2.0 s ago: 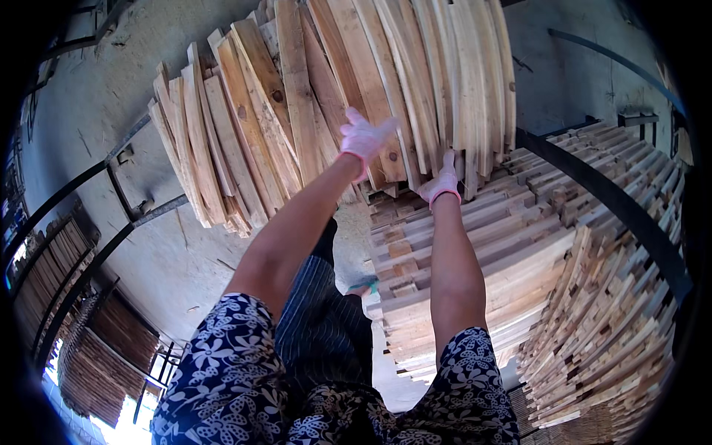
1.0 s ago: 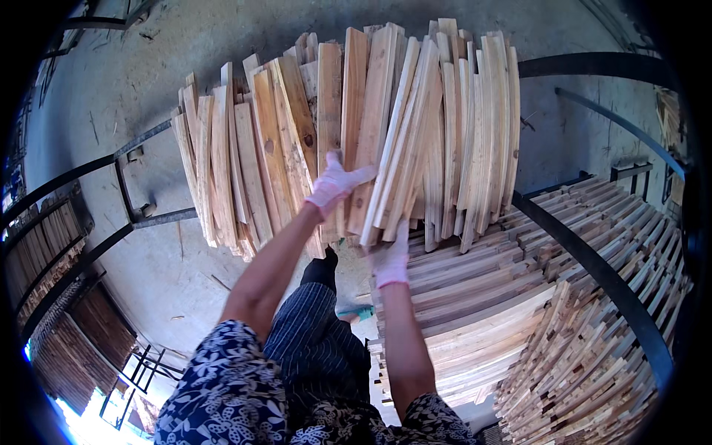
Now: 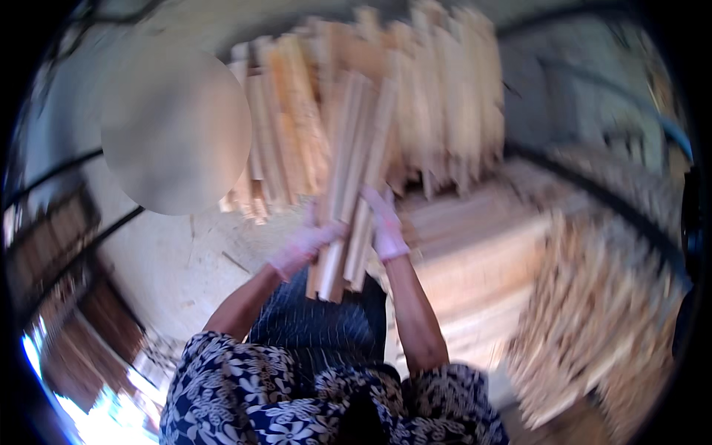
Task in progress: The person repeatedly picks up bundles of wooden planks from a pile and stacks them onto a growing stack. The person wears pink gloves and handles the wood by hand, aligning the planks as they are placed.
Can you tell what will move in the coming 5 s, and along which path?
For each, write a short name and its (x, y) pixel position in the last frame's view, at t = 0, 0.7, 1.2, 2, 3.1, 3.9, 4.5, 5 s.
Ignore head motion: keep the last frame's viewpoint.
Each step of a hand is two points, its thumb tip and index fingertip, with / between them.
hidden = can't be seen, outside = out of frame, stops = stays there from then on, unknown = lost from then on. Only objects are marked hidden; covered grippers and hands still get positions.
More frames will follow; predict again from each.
bundle of wooden planks: (354, 184) (456, 303) (456, 299) hidden hidden hidden hidden hidden
knotted wooden plank: hidden (439, 275) (437, 277) (436, 229) (386, 150) (399, 197) (431, 226) (436, 234)
wooden plank: hidden hidden hidden (459, 317) (455, 302) stops
wooden plank: hidden hidden hidden hidden hidden (467, 334) (465, 337) (458, 304)
left hand: (342, 230)/(327, 207) (402, 313)/(400, 278) (405, 294)/(411, 288) (430, 242)/(439, 219) (406, 154)/(404, 124) (406, 203)/(421, 172) (423, 233)/(440, 214) (428, 244)/(444, 227)
right hand: (366, 191)/(369, 182) (445, 323)/(449, 311) (447, 309)/(453, 315) (459, 307)/(466, 304) (453, 292)/(461, 299) (457, 330)/(470, 337) (457, 330)/(460, 335) (454, 294)/(468, 295)

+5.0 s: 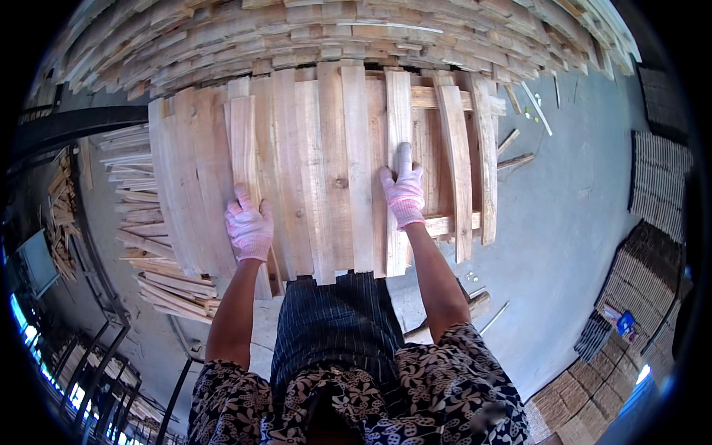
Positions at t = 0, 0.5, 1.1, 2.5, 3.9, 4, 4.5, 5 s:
knotted wooden plank: (248, 195) (245, 194) (245, 197) (329, 270) (237, 272) (231, 252) (237, 229) (186, 242)
pale wooden plank: (486, 159) (486, 159) (486, 159) (349, 161) (224, 99) stops
wooden plank: (457, 169) (471, 170) (421, 176) hidden hidden hidden hidden hidden
left hand: (264, 204)/(236, 185) (257, 203)/(231, 185) (253, 203)/(228, 185) (339, 269)/(346, 255) (265, 284)/(269, 267) (253, 272)/(253, 261) (199, 235)/(194, 231) (171, 187)/(176, 190)
right hand: (384, 172)/(405, 145) (461, 175)/(477, 151) (412, 178)/(435, 152) (376, 174)/(358, 148) (296, 294)/(274, 263) (298, 271)/(273, 246) (298, 241)/(276, 222) (167, 132)/(174, 122)

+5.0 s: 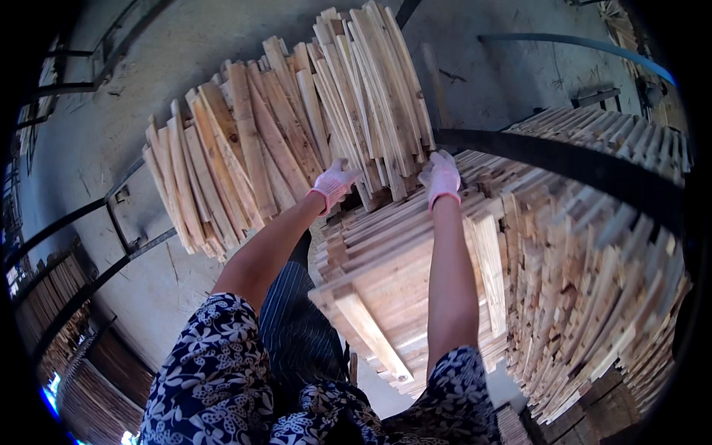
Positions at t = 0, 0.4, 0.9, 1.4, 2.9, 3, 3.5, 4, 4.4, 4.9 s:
bundle of wooden planks: (378, 100) (388, 110) (378, 109) (356, 102) (364, 208) (393, 225) (394, 219) (364, 197) (413, 250) (430, 223)
narrow wooden plank: hidden hidden hidden hidden hidden hidden hidden (447, 320) (462, 307) (466, 288)
left hand: (357, 172)/(342, 162) (388, 135)/(352, 134) (376, 127)/(341, 126) (336, 113)/(338, 117) (298, 281)/(302, 231) (329, 270)/(332, 229) (347, 229)/(341, 206) (325, 270)/(322, 230) (389, 337)/(381, 297) (401, 285)/(397, 260)
right hand: (430, 154)/(433, 149) (445, 151)/(437, 153) (411, 156)/(407, 165) (370, 113)/(366, 122) (356, 264)/(350, 249) (381, 272)/(379, 254) (398, 281)/(417, 271) (418, 335)/(441, 336) (445, 317)/(464, 310) (450, 296)/(464, 290)

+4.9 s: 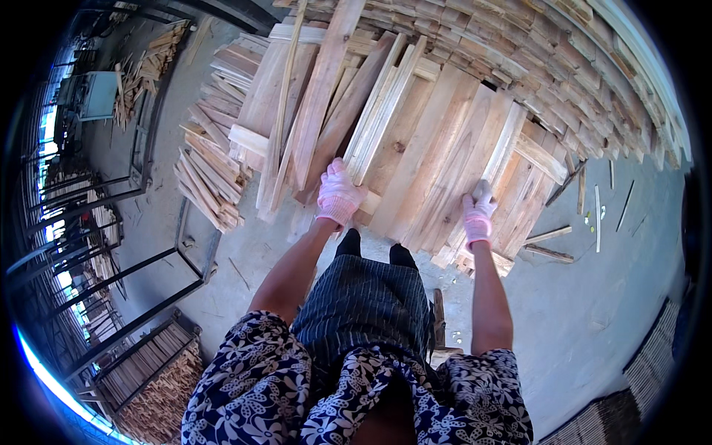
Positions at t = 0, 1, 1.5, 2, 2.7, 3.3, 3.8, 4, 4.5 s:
wooden plank: (323, 89) (323, 89) (323, 89) (311, 90) (419, 139) (439, 156) (439, 156) (439, 156) hidden
wooden plank: hidden (340, 116) (340, 116) (340, 116) (340, 116) (340, 116) (332, 130) (334, 136) (468, 213)
left hand: (361, 189)/(335, 162) (407, 236)/(396, 202) (421, 234)/(417, 203) (309, 149)/(287, 116) (399, 214)/(391, 181) (372, 197)/(361, 172) (321, 184)/(311, 159) (325, 189)/(311, 163) (434, 232)/(432, 202)
right hand: (465, 194)/(483, 178) (492, 218)/(521, 203) (485, 195)/(508, 183) (429, 184)/(462, 163) (499, 199)/(514, 186) (429, 173)/(465, 160) (514, 226)/(537, 213) (520, 211)/(536, 201) (463, 190)/(492, 176)

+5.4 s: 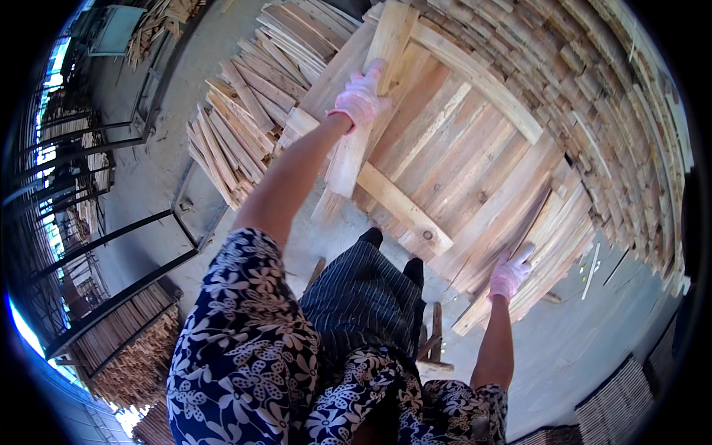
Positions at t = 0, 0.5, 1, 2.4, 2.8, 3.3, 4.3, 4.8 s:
wooden plank: (514, 261) (512, 257) (547, 301) (552, 286) (562, 271) stops
wooden plank: (369, 100) (346, 138) (427, 153) (448, 296) (459, 304) (477, 278) (483, 283) (483, 283)
wooden plank: hidden hidden hidden hidden hidden hidden (223, 103) (235, 94)
left hand: (387, 102)/(378, 66) (361, 154)/(356, 115) (428, 169)/(432, 127) (460, 303)/(463, 295) (474, 336)/(475, 323) (360, 202)/(370, 174) (308, 124)/(303, 114) (277, 118)/(260, 116)
right hand: (507, 251)/(534, 247) (501, 250)/(527, 242) (545, 285)/(565, 282) (565, 268)/(569, 265) (471, 348)/(483, 318) (490, 298)/(490, 281) (450, 154)/(484, 141) (435, 143)/(470, 130)

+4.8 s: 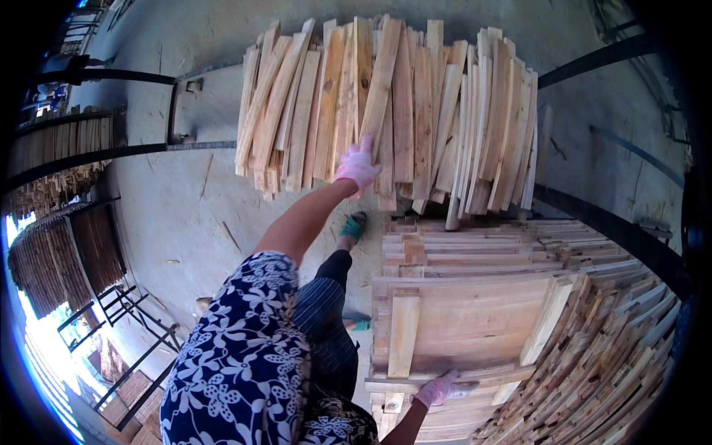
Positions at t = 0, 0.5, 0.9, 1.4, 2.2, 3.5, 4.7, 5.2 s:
wooden plank: (378, 95) (461, 338) (434, 431) outside (440, 432) (474, 429) hidden hidden
left hand: (380, 166)/(365, 134) (364, 369)/(381, 321) (361, 415)/(386, 395) (356, 435)/(377, 424) (376, 424)/(389, 411) (381, 417)/(393, 404) (467, 181)/(452, 175) (486, 170)/(448, 146)
right hand: (457, 371)/(480, 383) (459, 365)/(480, 374) (442, 399)/(457, 377) (433, 425)/(456, 420) (426, 409)/(447, 408) (463, 411)/(481, 407) (504, 213)/(498, 218) (501, 202)/(485, 209)

